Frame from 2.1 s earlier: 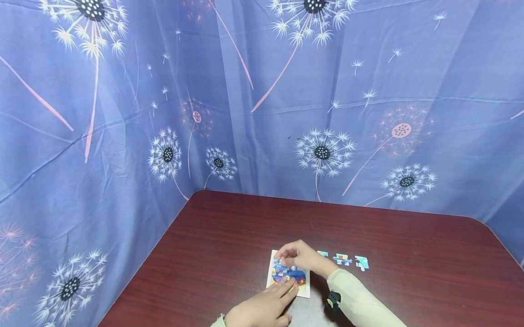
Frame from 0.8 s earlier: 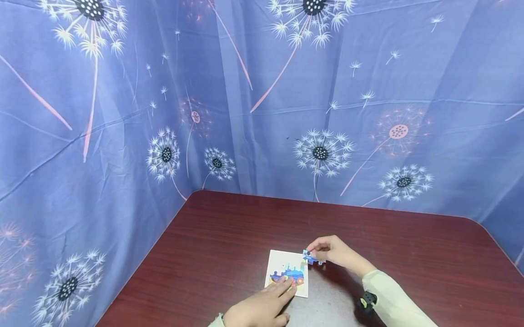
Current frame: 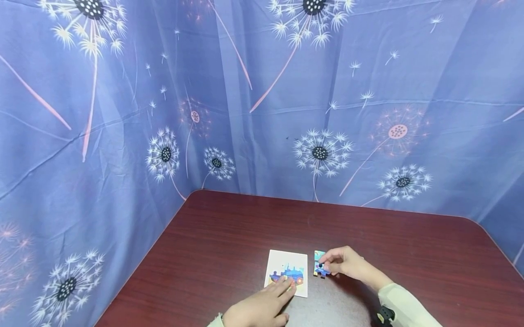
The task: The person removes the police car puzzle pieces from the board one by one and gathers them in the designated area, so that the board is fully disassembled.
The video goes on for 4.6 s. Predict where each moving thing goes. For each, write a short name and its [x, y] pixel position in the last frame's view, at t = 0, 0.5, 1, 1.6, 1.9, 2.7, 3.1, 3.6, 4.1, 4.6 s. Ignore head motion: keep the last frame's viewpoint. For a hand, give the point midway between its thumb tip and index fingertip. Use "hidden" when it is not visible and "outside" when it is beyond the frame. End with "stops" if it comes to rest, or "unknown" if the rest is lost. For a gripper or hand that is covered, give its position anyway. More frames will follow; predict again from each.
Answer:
right hand: [324, 265] [325, 269] [324, 269] [324, 269] [320, 265] [295, 260] [290, 264] stops

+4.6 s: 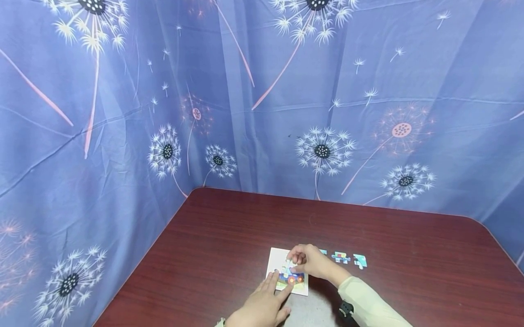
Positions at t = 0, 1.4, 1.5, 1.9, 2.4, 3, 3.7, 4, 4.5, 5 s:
blue four-tab puzzle piece: [288, 269] [289, 269] [289, 269] [289, 268] [289, 265] [301, 259] [332, 263] [340, 272] stops
right hand: [292, 265] [292, 266] [292, 266] [292, 263] [292, 258] [305, 251] [337, 258] [344, 264] stops

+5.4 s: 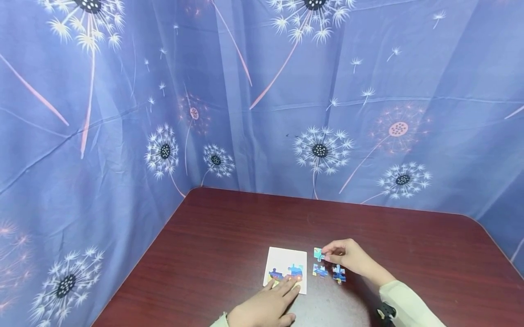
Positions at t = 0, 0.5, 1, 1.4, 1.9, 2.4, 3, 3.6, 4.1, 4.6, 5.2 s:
light blue edge puzzle piece: [296, 270] [296, 270] [296, 269] [296, 269] [295, 269] [296, 268] [311, 252] [346, 258] [361, 274] stops
right hand: [326, 256] [303, 261] [298, 270] [299, 270] [299, 265] [299, 264] [313, 247] [349, 254] [364, 270] stops

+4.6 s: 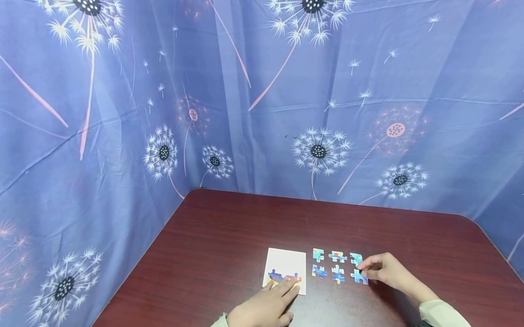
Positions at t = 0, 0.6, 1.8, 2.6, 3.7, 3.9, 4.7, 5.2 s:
yellow and blue corner puzzle piece: [273, 276] [273, 276] [273, 276] [273, 276] [276, 277] [276, 277] [294, 260] [313, 267]
right hand: [363, 272] [363, 273] [300, 259] [280, 270] [279, 273] [279, 273] [297, 253] [317, 258]

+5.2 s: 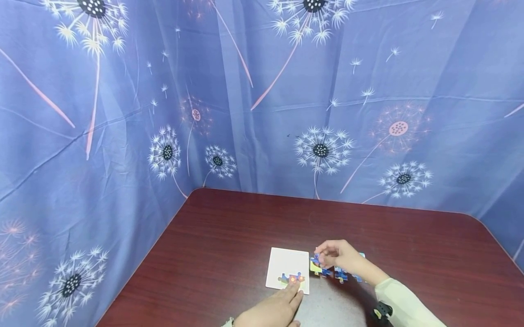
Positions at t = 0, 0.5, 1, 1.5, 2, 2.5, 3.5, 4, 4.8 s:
yellow and blue corner puzzle piece: [316, 265] [322, 278] [323, 286] stops
left hand: [303, 308] [303, 308] [303, 308] [303, 309] [304, 309] [310, 313] stops
right hand: [320, 257] [327, 272] [327, 281] [326, 281] [326, 280] [320, 268] [290, 273] stops

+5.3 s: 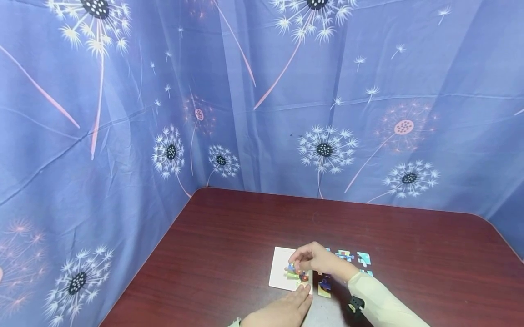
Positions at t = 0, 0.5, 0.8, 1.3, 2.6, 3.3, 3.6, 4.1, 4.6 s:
blue, red and green puzzle piece: [293, 272] [303, 266] [310, 264] [328, 263] [350, 291] stops
right hand: [296, 266] [305, 259] [312, 258] [330, 259] [355, 286] [352, 288] stops

